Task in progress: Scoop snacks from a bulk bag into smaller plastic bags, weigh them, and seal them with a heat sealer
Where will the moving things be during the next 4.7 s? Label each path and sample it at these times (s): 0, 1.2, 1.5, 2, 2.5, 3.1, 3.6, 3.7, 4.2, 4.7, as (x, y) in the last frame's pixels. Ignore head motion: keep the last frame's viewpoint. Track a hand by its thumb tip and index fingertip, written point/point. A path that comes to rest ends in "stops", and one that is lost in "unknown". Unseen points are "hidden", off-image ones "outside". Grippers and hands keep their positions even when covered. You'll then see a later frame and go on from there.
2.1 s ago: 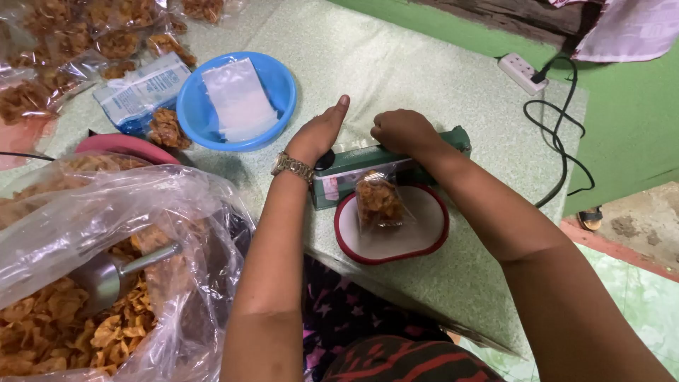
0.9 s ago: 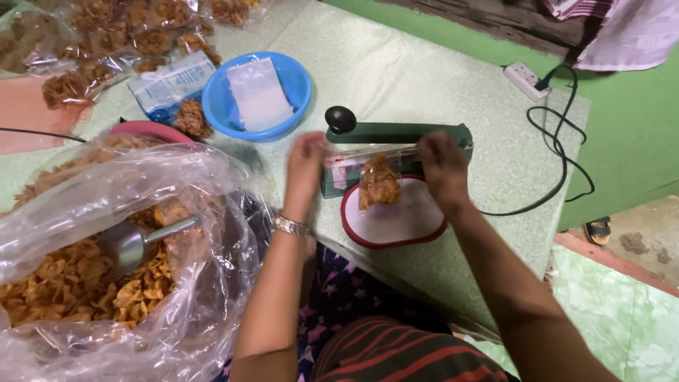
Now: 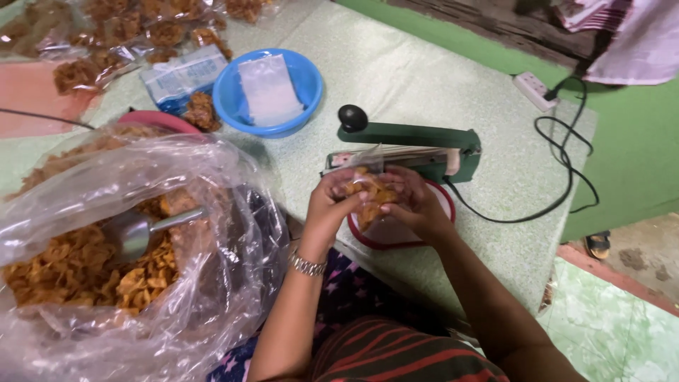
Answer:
small clear snack bag: hidden hidden hidden (246, 138) (185, 310) (187, 359) (202, 340) (206, 333) (210, 345) outside
metal scoop: (141, 231) (141, 231) (141, 231) (141, 231) (141, 231) (111, 227) (95, 269) (85, 279) (99, 288) (143, 239)
left hand: (367, 193)/(351, 171) (164, 322)/(155, 312) (170, 317)/(171, 309) (181, 301)/(165, 286) (175, 330)/(164, 328) (179, 358)/(150, 349) (183, 346)/(168, 338) (177, 345)/(162, 336) (177, 347)/(160, 338) outside
right hand: (380, 210)/(390, 168) (254, 98)/(236, 77) (281, 115)/(270, 102) (244, 131)/(245, 141) (173, 286)/(183, 293) (148, 237)/(158, 231) (160, 241)/(124, 250) (145, 257)/(125, 267) (149, 280)/(138, 285) (200, 239)/(185, 227)

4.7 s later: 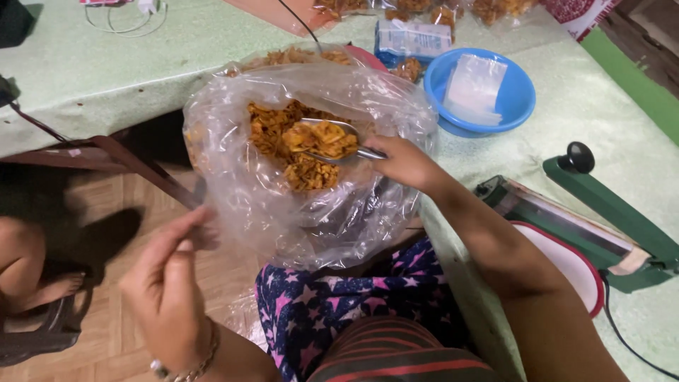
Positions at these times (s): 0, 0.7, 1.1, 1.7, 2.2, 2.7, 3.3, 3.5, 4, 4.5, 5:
small clear snack bag: (212, 225) (297, 150) (319, 152) (322, 149) (325, 146) (324, 145) (314, 136) (302, 144) (301, 145) (313, 158) (297, 146)
metal scoop: (333, 141) (361, 150) (374, 144) (353, 144) (354, 140) (356, 140) (351, 126) (352, 120) (321, 126) (316, 124) (316, 124)
left hand: (191, 241)/(206, 217) (290, 147)/(300, 139) (319, 162)/(326, 135) (308, 156)/(329, 127) (311, 147)/(331, 125) (313, 151)/(332, 134) (288, 142)/(302, 126) (273, 131)/(283, 124) (280, 132)/(276, 125) (289, 110)/(285, 97) (306, 165)/(290, 141)
right hand: (369, 169)/(361, 153) (391, 180)/(388, 160) (414, 164)/(405, 145) (398, 132)/(390, 143) (404, 122)/(399, 133) (400, 118)/(396, 132) (402, 117)/(390, 124) (404, 120)/(396, 131) (336, 150)/(328, 121) (325, 147)/(326, 143) (347, 88)/(343, 63)

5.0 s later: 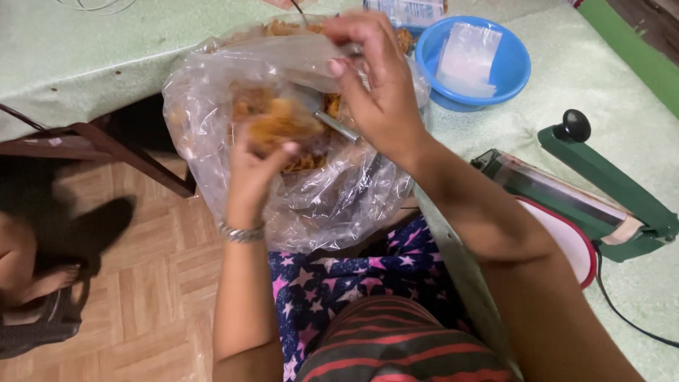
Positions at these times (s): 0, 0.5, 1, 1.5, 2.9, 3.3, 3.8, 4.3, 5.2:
small clear snack bag: (284, 125) (243, 134) (268, 144) (324, 138) (375, 189) (459, 202) (528, 229) (570, 223) (587, 237)
left hand: (296, 146)/(278, 121) (261, 153)/(222, 125) (290, 168)/(255, 139) (331, 165)/(316, 130) (250, 164)/(252, 136) (463, 241)/(446, 170) (550, 274)/(535, 203) (568, 257)/(574, 198) (617, 228)/(622, 214)
right hand: (334, 59)/(329, 31) (313, 175)/(295, 130) (311, 139)/(314, 129) (363, 80)/(362, 65) (401, 156)/(399, 163) (484, 180)/(488, 181) (572, 267)/(555, 223) (616, 248)/(606, 209) (606, 223)/(612, 221)

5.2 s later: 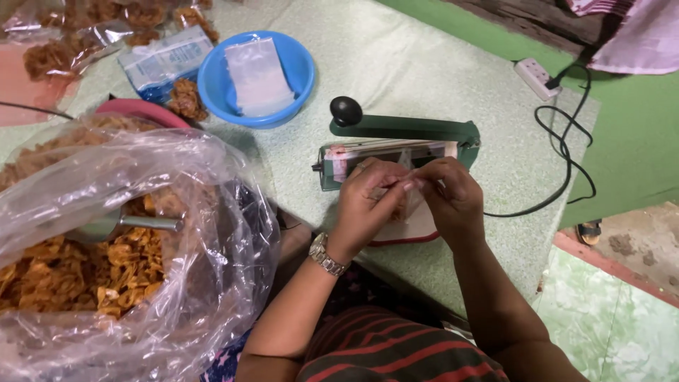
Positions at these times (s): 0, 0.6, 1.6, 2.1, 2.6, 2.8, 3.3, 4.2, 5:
small clear snack bag: (404, 202) (398, 195) (388, 191) (384, 192) (382, 186) (381, 187) (386, 186) (384, 188) (355, 183)
left hand: (415, 185)/(411, 171) (369, 168)/(367, 170) (343, 146)/(341, 144) (338, 137)/(348, 132) (344, 128)/(349, 127) (361, 92)/(357, 108) (371, 91)/(362, 105) (372, 94)/(353, 102) (353, 186)/(327, 159)
right hand: (413, 177)/(415, 174) (433, 162)/(434, 161) (399, 122)/(387, 124) (395, 122)/(391, 130) (388, 113)/(390, 122) (382, 114)/(388, 126) (381, 113)/(388, 126) (396, 97)/(400, 100) (368, 200)/(370, 167)

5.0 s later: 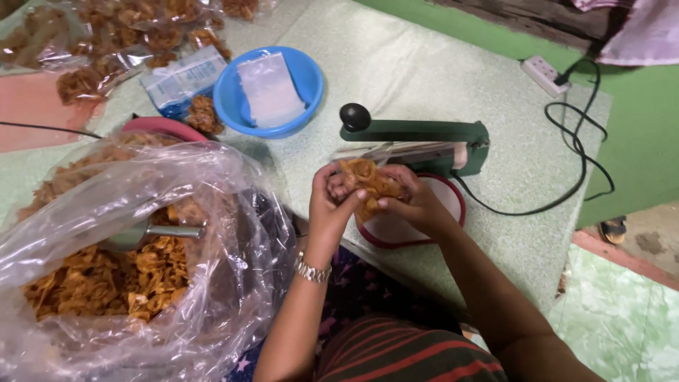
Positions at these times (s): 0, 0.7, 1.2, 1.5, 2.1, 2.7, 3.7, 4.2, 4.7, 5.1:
small clear snack bag: (368, 186) (252, 151) (252, 123) hidden hidden hidden hidden hidden hidden hidden
metal scoop: (139, 233) (139, 233) (139, 233) (139, 233) (139, 233) (139, 233) (139, 233) (139, 233) (154, 192) (168, 244)
large clear bulk bag of chips: (133, 260) (133, 260) (133, 260) (133, 260) (133, 260) (133, 260) (133, 260) (141, 262) (150, 263) (159, 265)
left hand: (367, 189)/(339, 164) (296, 245)/(283, 228) (291, 263)/(290, 254) (307, 241)/(305, 236) (287, 108)/(288, 100) (276, 101)/(279, 91) (256, 62)/(236, 53) unknown
right hand: (381, 202)/(382, 170) (277, 155)/(265, 117) (256, 107)/(253, 111) (197, 111)/(185, 81) (383, 219)/(373, 213) (395, 224)/(383, 222) (374, 207)/(366, 203) (196, 230)/(197, 223) (177, 157)/(170, 158) (199, 206)/(189, 218)

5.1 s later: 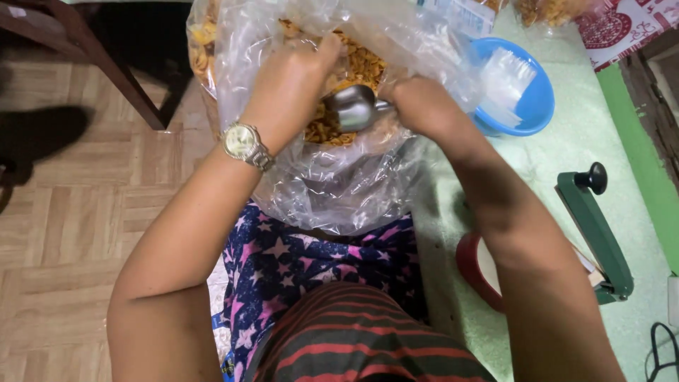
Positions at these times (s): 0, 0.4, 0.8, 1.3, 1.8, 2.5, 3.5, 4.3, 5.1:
small clear snack bag: hidden hidden hidden (333, 95) (343, 93) (326, 99) (317, 80) (394, 118) (428, 153)
metal scoop: (355, 107) (311, 119) (340, 88) (392, 118) (399, 109) (364, 97) (392, 103) (374, 101) (374, 101)
large clear bulk bag of chips: (324, 111) (327, 106) (332, 98) (336, 103) stops
left hand: (311, 70)/(326, 58) (293, 58)/(297, 61) (285, 39)/(276, 45) (328, 83)/(332, 80) (341, 96)/(353, 77) (315, 97)/(328, 89) (304, 65)/(314, 54) (424, 54)/(454, 68) (429, 195)/(441, 135)
right hand: (401, 109)/(381, 108) (329, 129)/(328, 125) (372, 125)/(362, 104) (422, 159)/(426, 136) (430, 147)/(431, 123) (403, 114)/(394, 106) (430, 127)/(418, 120) (409, 126)/(420, 91) (528, 141)/(547, 110)

